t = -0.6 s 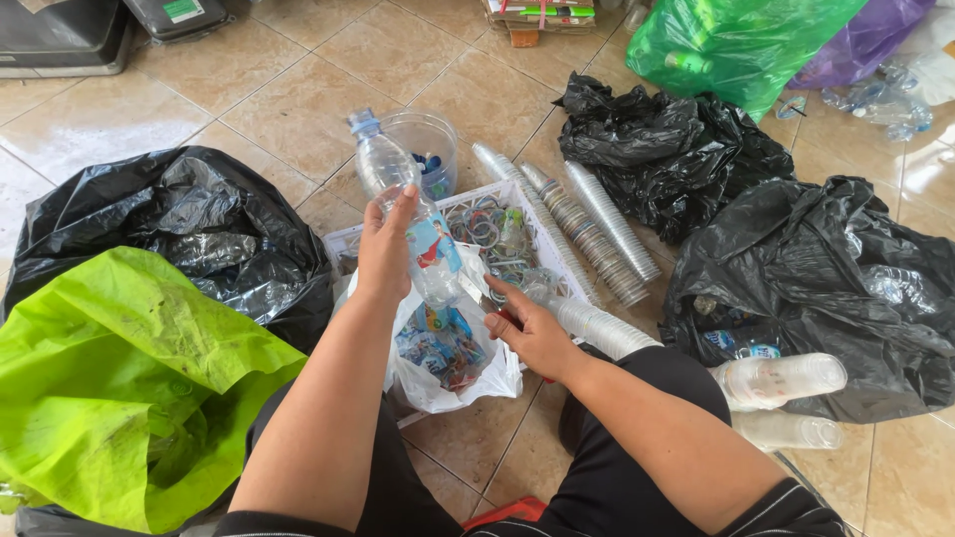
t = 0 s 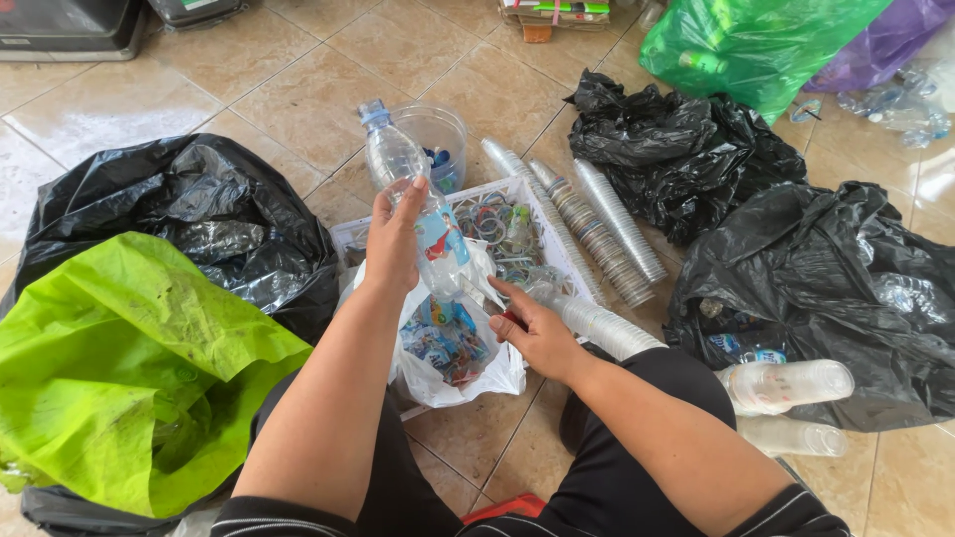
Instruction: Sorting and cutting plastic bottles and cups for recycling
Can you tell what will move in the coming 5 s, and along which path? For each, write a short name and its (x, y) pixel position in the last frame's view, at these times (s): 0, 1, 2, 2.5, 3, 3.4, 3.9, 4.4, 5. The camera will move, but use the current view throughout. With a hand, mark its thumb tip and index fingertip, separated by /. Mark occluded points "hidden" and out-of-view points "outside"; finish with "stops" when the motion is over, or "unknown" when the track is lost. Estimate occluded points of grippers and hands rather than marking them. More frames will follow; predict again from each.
clear plastic bottle with blue label: (419, 203) (451, 223) (455, 229) (453, 224) (461, 220) (466, 232) (530, 258) (552, 265) (547, 245)
red utility knife: (515, 318) (517, 296) (514, 291) (539, 315) (544, 316) (558, 298) (569, 265) (600, 272) (584, 267)
left hand: (415, 179)/(402, 182) (451, 199)/(440, 203) (472, 203)/(443, 209) (452, 202)/(440, 205) (455, 202)/(455, 187) (494, 227)/(458, 216) (546, 307)/(499, 252) (512, 269)/(496, 235) (542, 311)/(507, 254)
right hand: (493, 319)/(489, 280) (505, 298)/(505, 259) (506, 288)/(503, 251) (532, 273)/(521, 247) (535, 270)/(525, 244) (537, 260)/(539, 240) (520, 256)/(548, 232) (599, 216)/(587, 212) (569, 214)/(575, 226)

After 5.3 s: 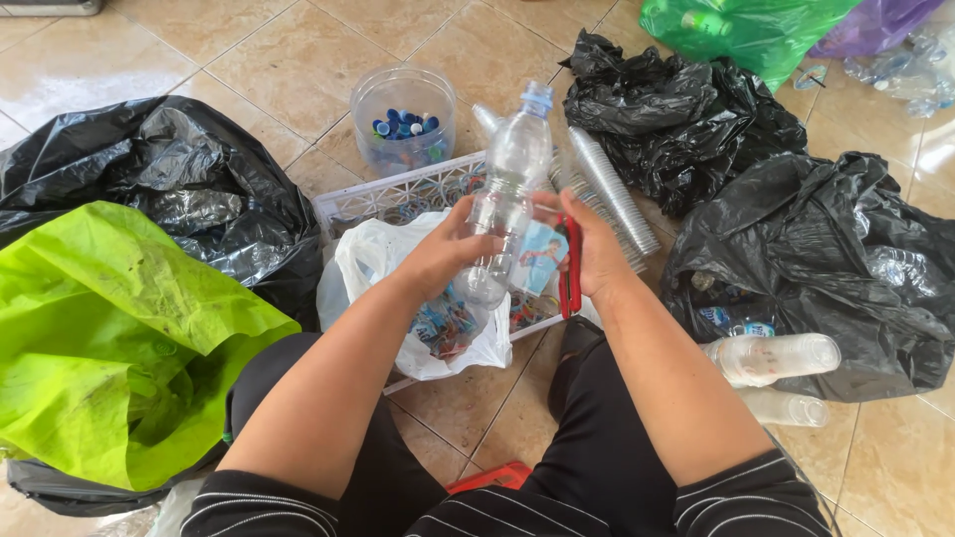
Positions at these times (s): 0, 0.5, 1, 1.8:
clear plastic bottle with blue label: (507, 197) (493, 195) (466, 212) (463, 203)
red utility knife: (571, 251) (554, 246) (536, 250) (540, 251)
left hand: (504, 242)/(494, 202) (494, 248)/(495, 194) (509, 230)/(480, 201) (493, 219)/(469, 196)
right hand: (571, 189)/(541, 197) (515, 231)/(522, 214) (492, 239)/(503, 227) (503, 226)/(515, 222)

